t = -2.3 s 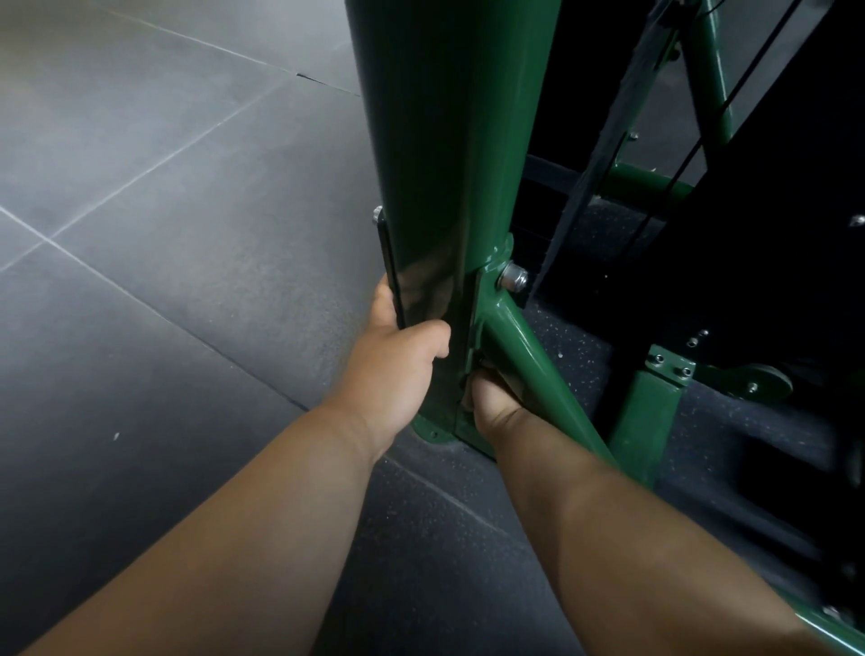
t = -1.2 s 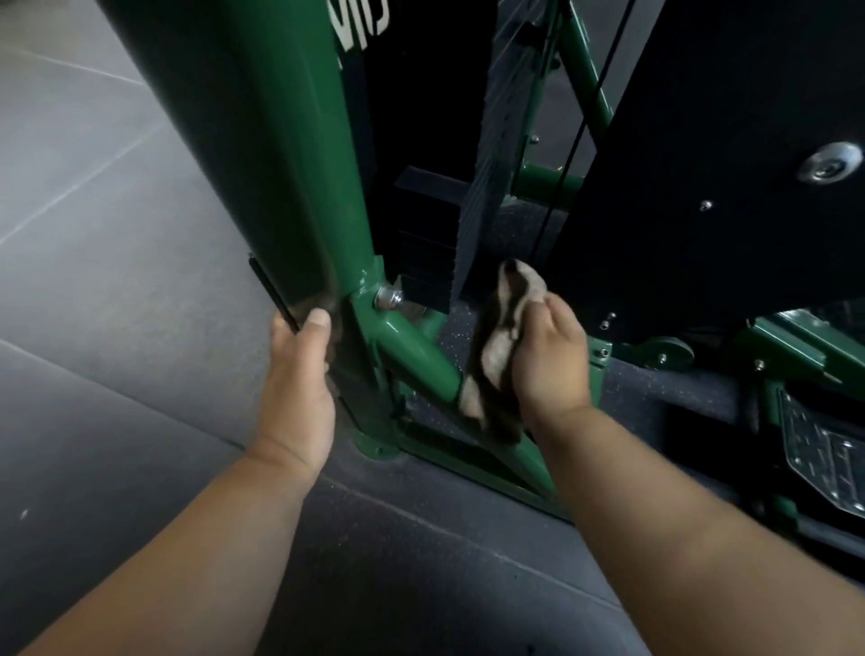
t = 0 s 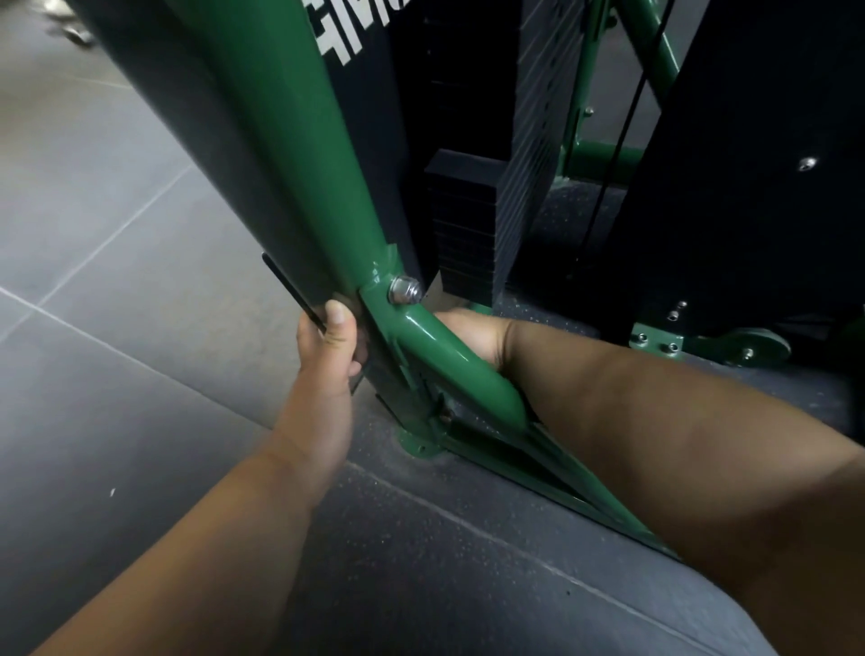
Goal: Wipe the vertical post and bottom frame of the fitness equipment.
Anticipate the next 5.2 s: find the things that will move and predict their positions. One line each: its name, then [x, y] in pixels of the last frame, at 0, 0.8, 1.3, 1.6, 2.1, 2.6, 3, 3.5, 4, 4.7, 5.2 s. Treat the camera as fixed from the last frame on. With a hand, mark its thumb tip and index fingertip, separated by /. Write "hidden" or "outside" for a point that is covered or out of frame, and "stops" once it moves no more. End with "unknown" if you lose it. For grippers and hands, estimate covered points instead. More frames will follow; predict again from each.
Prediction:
beige cleaning cloth: [439, 295] [417, 267] [415, 255] [402, 299] [411, 337] [456, 375] [546, 431] [460, 407] [530, 480] [564, 483] [543, 425]
left hand: [323, 296]/[350, 291] [341, 293]/[343, 288] [330, 302]/[332, 282] [326, 298]/[332, 283] [331, 299]/[337, 288] [343, 309]/[323, 288] [344, 310]/[334, 293] [346, 311]/[330, 295] [344, 313]/[342, 293] [336, 310]/[334, 292] [335, 302]/[330, 293]
right hand: [412, 347]/[407, 358] [392, 303]/[385, 336] [411, 255]/[385, 241] [417, 300]/[430, 303] [392, 364]/[424, 289] [445, 398]/[462, 347] [516, 455]/[532, 409] [476, 307]/[450, 362] [514, 413]/[503, 428] [588, 448]/[585, 471] [536, 456]/[546, 413]

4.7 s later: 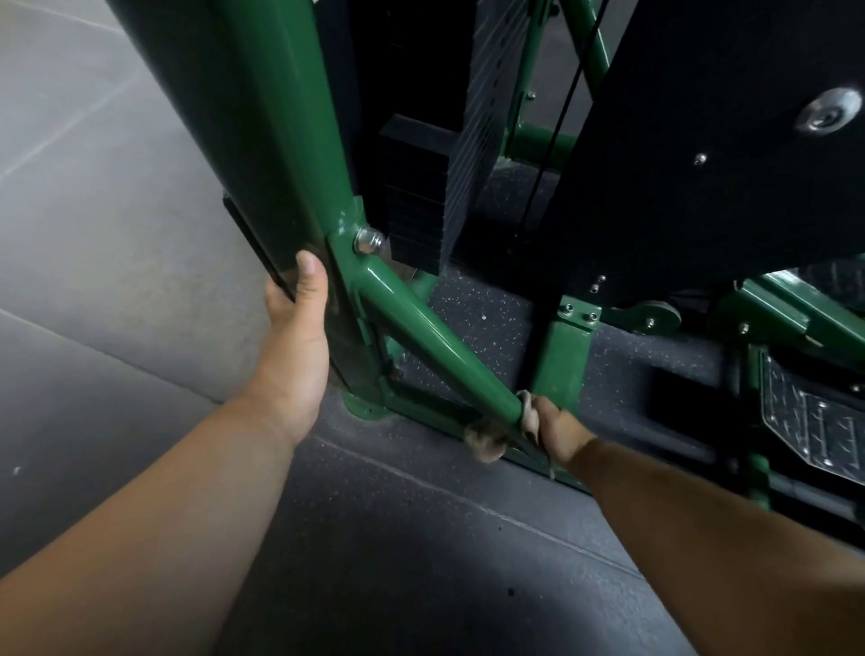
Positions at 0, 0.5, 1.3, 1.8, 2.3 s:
beige cleaning cloth: [500, 430] [485, 379] [436, 337] [379, 371] [494, 424]
left hand: [306, 253]/[291, 246] [303, 247]/[287, 247] [308, 255]/[300, 249] [305, 253]/[313, 255] [309, 248]/[300, 251]
right hand: [522, 398]/[518, 420] [477, 405]/[487, 368] [442, 394]/[420, 371] [451, 397]/[424, 371] [537, 422]/[493, 412]

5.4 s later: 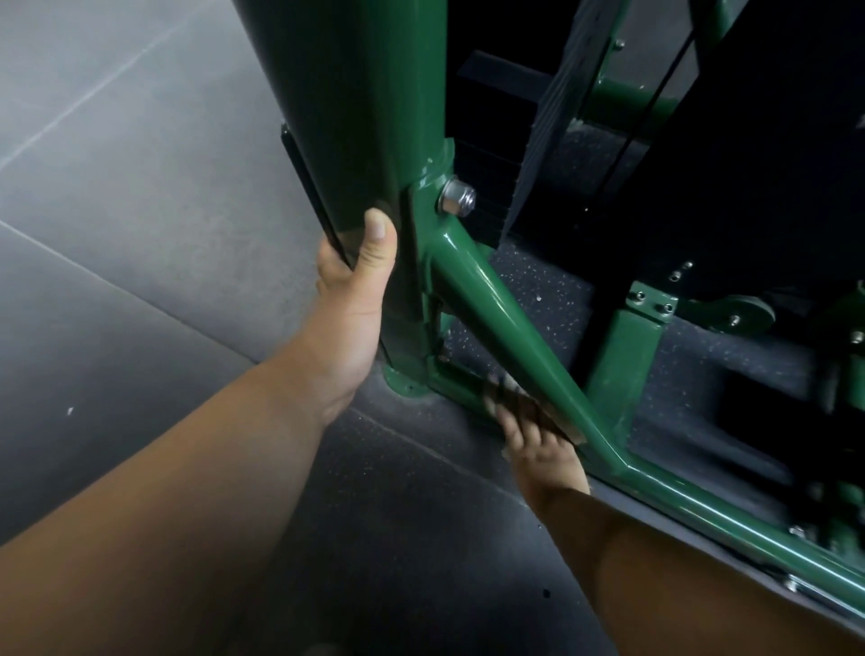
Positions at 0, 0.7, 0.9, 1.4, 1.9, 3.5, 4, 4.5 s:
beige cleaning cloth: [520, 403] [431, 400] [495, 435] [455, 398] [495, 405] [536, 409] [563, 410] [588, 411]
left hand: [384, 217]/[365, 203] [379, 214]/[353, 203] [379, 216]/[347, 200] [374, 218]/[343, 206] [373, 215]/[351, 200] [386, 235]/[339, 244] [394, 235]/[342, 243] [385, 238]/[359, 238]
right hand: [518, 455]/[515, 412] [468, 422]/[433, 411] [546, 458]/[508, 438] [471, 384]/[453, 392] [501, 417]/[514, 407] [539, 393]/[533, 409] [565, 399]/[557, 409] [605, 419]/[592, 414]

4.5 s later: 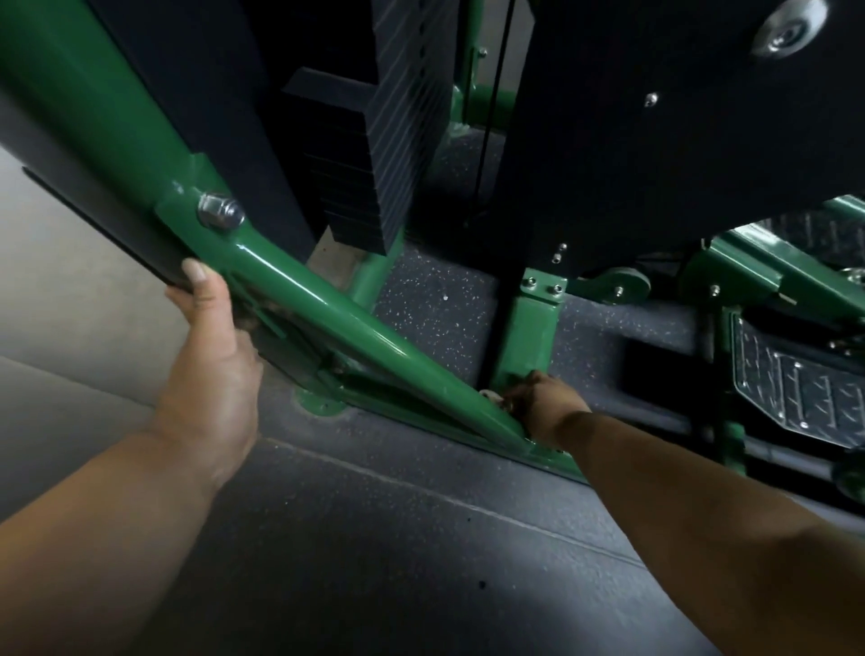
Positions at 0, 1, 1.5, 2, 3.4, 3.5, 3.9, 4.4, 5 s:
beige cleaning cloth: [495, 399] [485, 384] [489, 389] [488, 364] [541, 374] [543, 350] [522, 277] [577, 282] [578, 276]
left hand: [181, 261]/[188, 264] [388, 376]/[368, 324] [395, 368]/[373, 323] [393, 371]/[369, 328] [395, 370]/[376, 329] [393, 371]/[375, 331] [394, 368]/[375, 332] [396, 368]/[378, 330] [399, 374]/[378, 331]
right hand: [510, 403]/[500, 401] [504, 384]/[484, 369] [505, 406]/[494, 387] [501, 380]/[488, 358] [529, 372]/[544, 372] [533, 354]/[546, 346] [538, 306]/[532, 272] [588, 303]/[596, 287] [575, 297]/[587, 288]

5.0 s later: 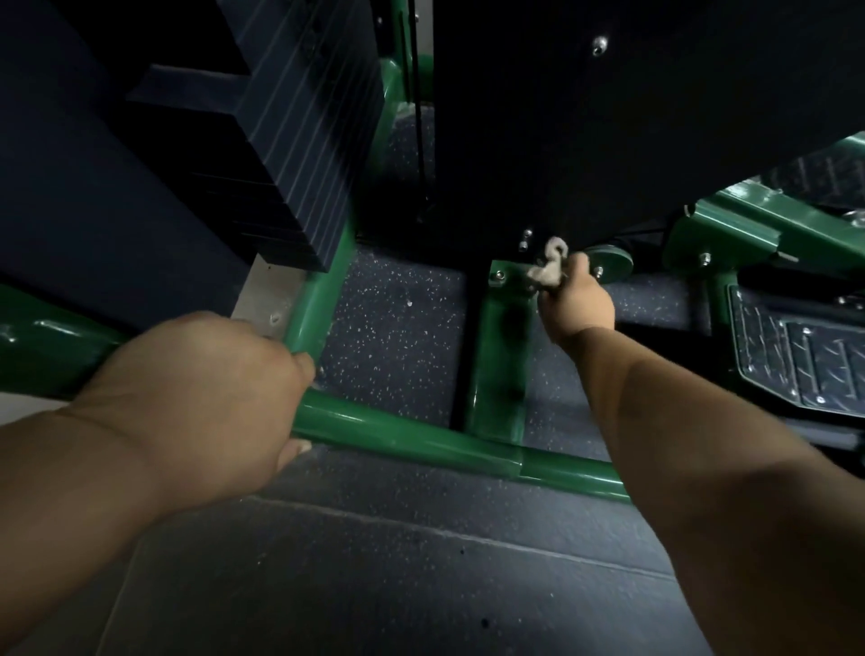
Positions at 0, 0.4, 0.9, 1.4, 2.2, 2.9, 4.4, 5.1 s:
beige cleaning cloth: [549, 265] [516, 267] [510, 274] [531, 308] [525, 363] [468, 403] [506, 426] [528, 445]
left hand: [324, 444]/[296, 389] [319, 446]/[290, 399] [298, 458]/[272, 405] [323, 438]/[291, 387] [318, 441]/[281, 389] [319, 448]/[279, 395] [317, 445]/[276, 394] [253, 501]/[280, 409]
right hand: [548, 289]/[560, 276] [522, 267]/[537, 271] [526, 279]/[520, 260] [540, 325]/[540, 306] [514, 375]/[533, 367] [483, 416]/[474, 415] [499, 431]/[514, 448] [513, 479]/[514, 433]

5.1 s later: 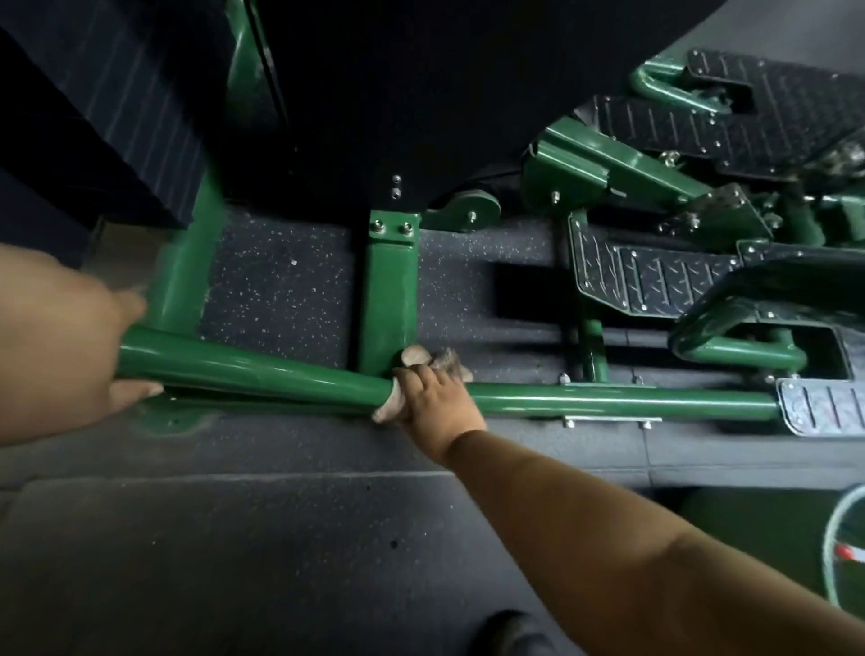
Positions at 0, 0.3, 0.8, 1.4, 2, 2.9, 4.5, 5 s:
beige cleaning cloth: [416, 379] [550, 388] [558, 388] [567, 387] [573, 382] [578, 379] hidden [618, 391]
left hand: [103, 455]/[118, 354] [113, 417]/[109, 344] unknown
right hand: [405, 411]/[403, 371] [547, 415]/[544, 368] unknown

